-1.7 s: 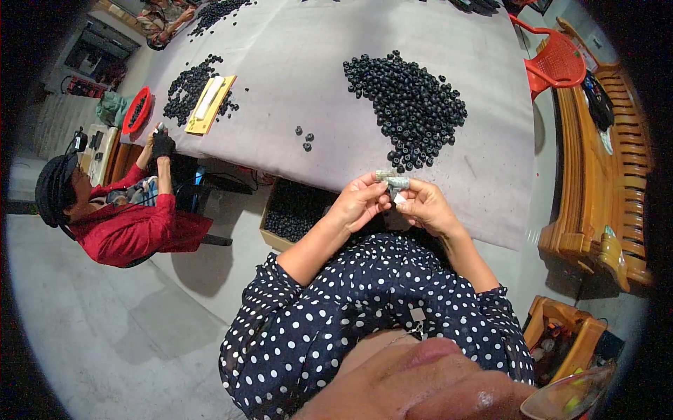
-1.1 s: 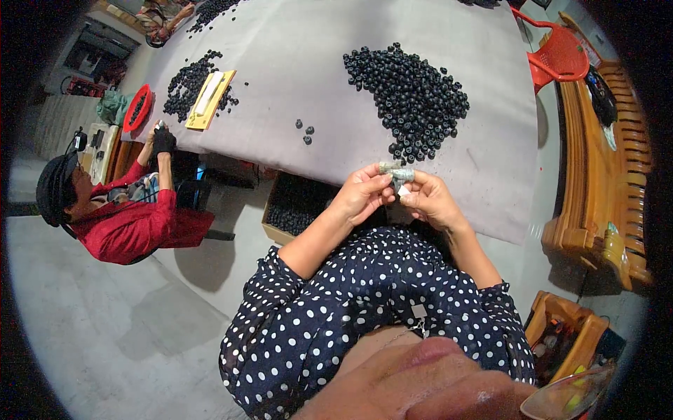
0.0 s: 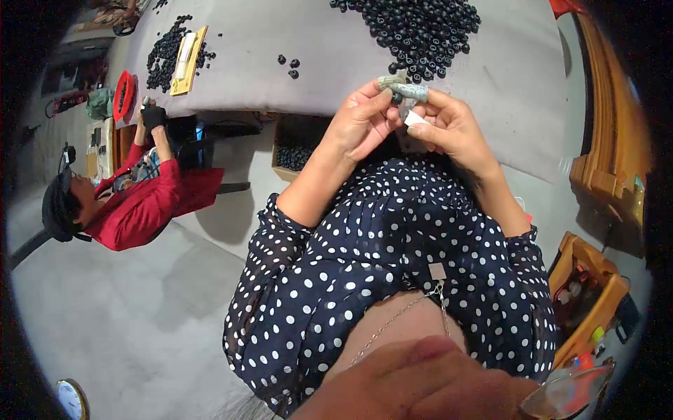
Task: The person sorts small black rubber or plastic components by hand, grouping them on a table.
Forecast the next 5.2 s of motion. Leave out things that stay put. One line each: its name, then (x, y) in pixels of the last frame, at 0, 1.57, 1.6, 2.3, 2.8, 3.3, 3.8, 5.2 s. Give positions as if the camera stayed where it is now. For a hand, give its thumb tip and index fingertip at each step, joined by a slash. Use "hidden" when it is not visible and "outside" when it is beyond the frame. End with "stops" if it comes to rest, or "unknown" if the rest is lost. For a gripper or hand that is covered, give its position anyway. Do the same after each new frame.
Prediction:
small black rubber cap: (396, 100) (399, 110) (399, 110) (397, 110) (398, 110) (400, 110) (400, 111) (348, 80)
left hand: (386, 90)/(398, 81) (388, 104)/(396, 93) (388, 104)/(396, 93) (387, 105)/(395, 95) (385, 104)/(397, 96) (390, 105)/(401, 99) (391, 106)/(398, 98) (352, 85)/(352, 78)

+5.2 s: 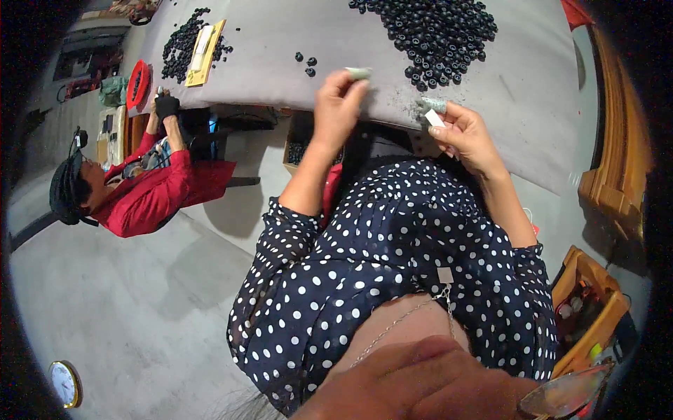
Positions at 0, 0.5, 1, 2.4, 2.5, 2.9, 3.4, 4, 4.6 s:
small black rubber cap: (363, 81) (339, 65) stops
small black rubber cap: hidden hidden (414, 81) (413, 109) (414, 109) (413, 107) (415, 108) (425, 110) (397, 104)
left hand: (366, 86)/(367, 78) (395, 72)/(394, 64) (409, 87)/(408, 75) (406, 107)/(413, 97) (405, 107)/(415, 97) (403, 103)/(413, 95) (404, 105)/(414, 96) (414, 114)/(422, 102) (395, 109)/(398, 98)

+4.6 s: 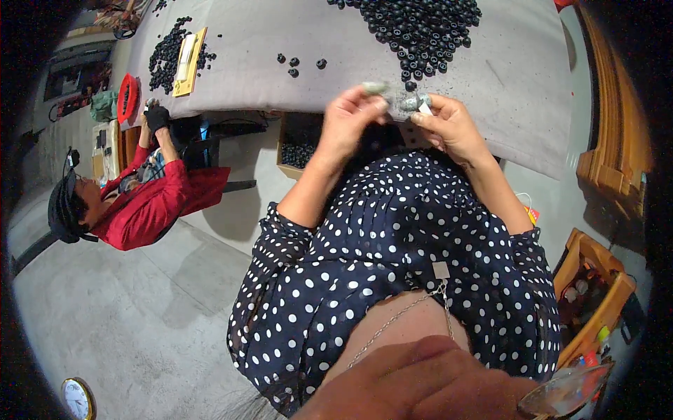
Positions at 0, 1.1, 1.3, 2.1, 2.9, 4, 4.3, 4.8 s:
small trimming blade with white grip: (425, 108) (437, 103) (435, 104) (411, 112) (409, 116) (415, 111) (413, 118) (413, 118)
small black rubber cap: (383, 98) (322, 70) stops
small black rubber cap: hidden (409, 76) (399, 73) (397, 100) (399, 105) stops
left hand: (382, 103)/(384, 92) (409, 83)/(407, 70) (402, 80)/(400, 70) (385, 95)/(391, 91) (389, 100)/(399, 91) stops
right hand: (415, 116)/(413, 117) (435, 107)/(427, 104) (433, 108)/(425, 100) (411, 121)/(404, 100) (410, 121)/(399, 108) (415, 115)/(403, 111) (413, 122)/(400, 110) (414, 123)/(401, 108)

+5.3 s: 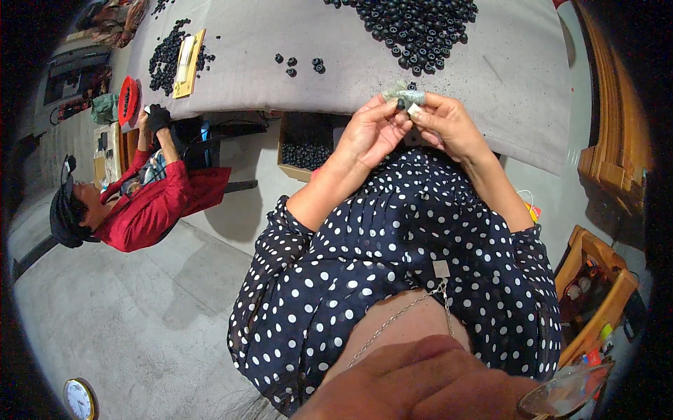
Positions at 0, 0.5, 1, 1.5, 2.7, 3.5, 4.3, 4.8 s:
small trimming blade with white grip: (413, 109) (417, 112) (441, 102) (448, 103) (420, 115) stops
small black rubber cap: (401, 104) (404, 106) (309, 70) stops
small black rubber cap: (412, 86) (412, 86) (412, 86) (421, 88) (409, 104) stops
left hand: (390, 99)/(399, 93) (401, 109)/(407, 100) (317, 71)/(313, 65) (417, 94)/(413, 85) (399, 97)/(403, 95) stops
right hand: (413, 114)/(402, 109) (410, 117)/(405, 110) (440, 106)/(432, 99) (449, 101)/(439, 96) (418, 122)/(407, 106) (418, 121)/(409, 112) stops

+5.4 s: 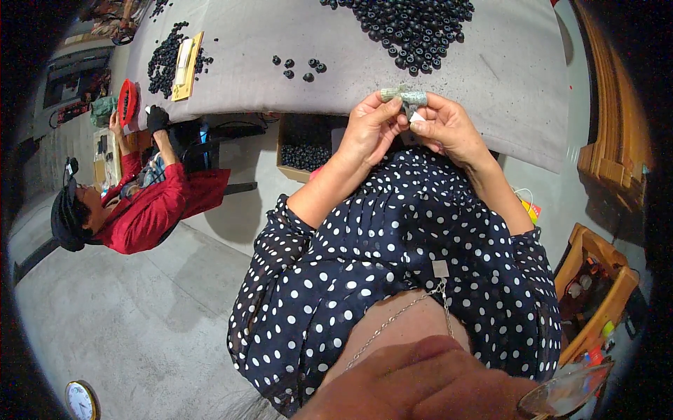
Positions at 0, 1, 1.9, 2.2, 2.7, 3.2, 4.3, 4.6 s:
small trimming blade with white grip: (416, 117) (426, 108) (433, 101) (428, 103) (415, 106) (410, 111) (418, 110) (419, 111)
small black rubber cap: (406, 105) (376, 98) (309, 65) stops
small black rubber cap: hidden hidden (394, 54) (391, 65) (395, 95) (399, 102) (406, 108) (408, 109)
left hand: (396, 99)/(398, 97) (374, 101)/(376, 91) (390, 56)/(389, 51) (391, 67)/(387, 61) (385, 87)/(393, 85) (389, 93)/(399, 87) (397, 103)/(406, 94) (401, 105)/(409, 93)
right hand: (412, 120)/(403, 108) (419, 111)/(416, 109) (434, 103)/(428, 108) (427, 107)/(417, 101) (415, 111)/(405, 94) (409, 117)/(400, 101) (415, 118)/(405, 111) (412, 115)/(407, 110)

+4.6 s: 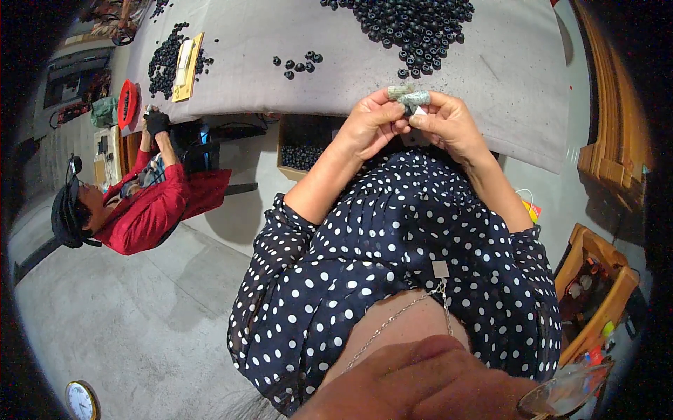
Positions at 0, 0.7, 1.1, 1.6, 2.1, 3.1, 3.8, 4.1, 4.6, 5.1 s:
small black rubber cap: (408, 109) (404, 116) (321, 78) (316, 74) stops
small black rubber cap: (403, 73) (403, 73) (403, 73) (402, 70) (406, 91) (407, 103) (409, 105) (407, 103) (407, 104) (416, 105)
left hand: (401, 105)/(409, 93) (397, 110)/(407, 94) (330, 78)/(327, 70) (406, 76)/(400, 69) (399, 88)/(403, 85) (397, 98)/(403, 92) (402, 100)/(408, 91) (399, 98)/(407, 87) (399, 99)/(408, 87) (408, 109)/(416, 94)
right hand: (412, 116)/(407, 110) (410, 114)/(405, 106) (419, 110)/(413, 107) (428, 106)/(420, 99) (421, 114)/(415, 95) (414, 117)/(405, 108) (418, 116)/(409, 107) (416, 120)/(408, 112) (416, 121)/(406, 110) (418, 116)/(412, 107)

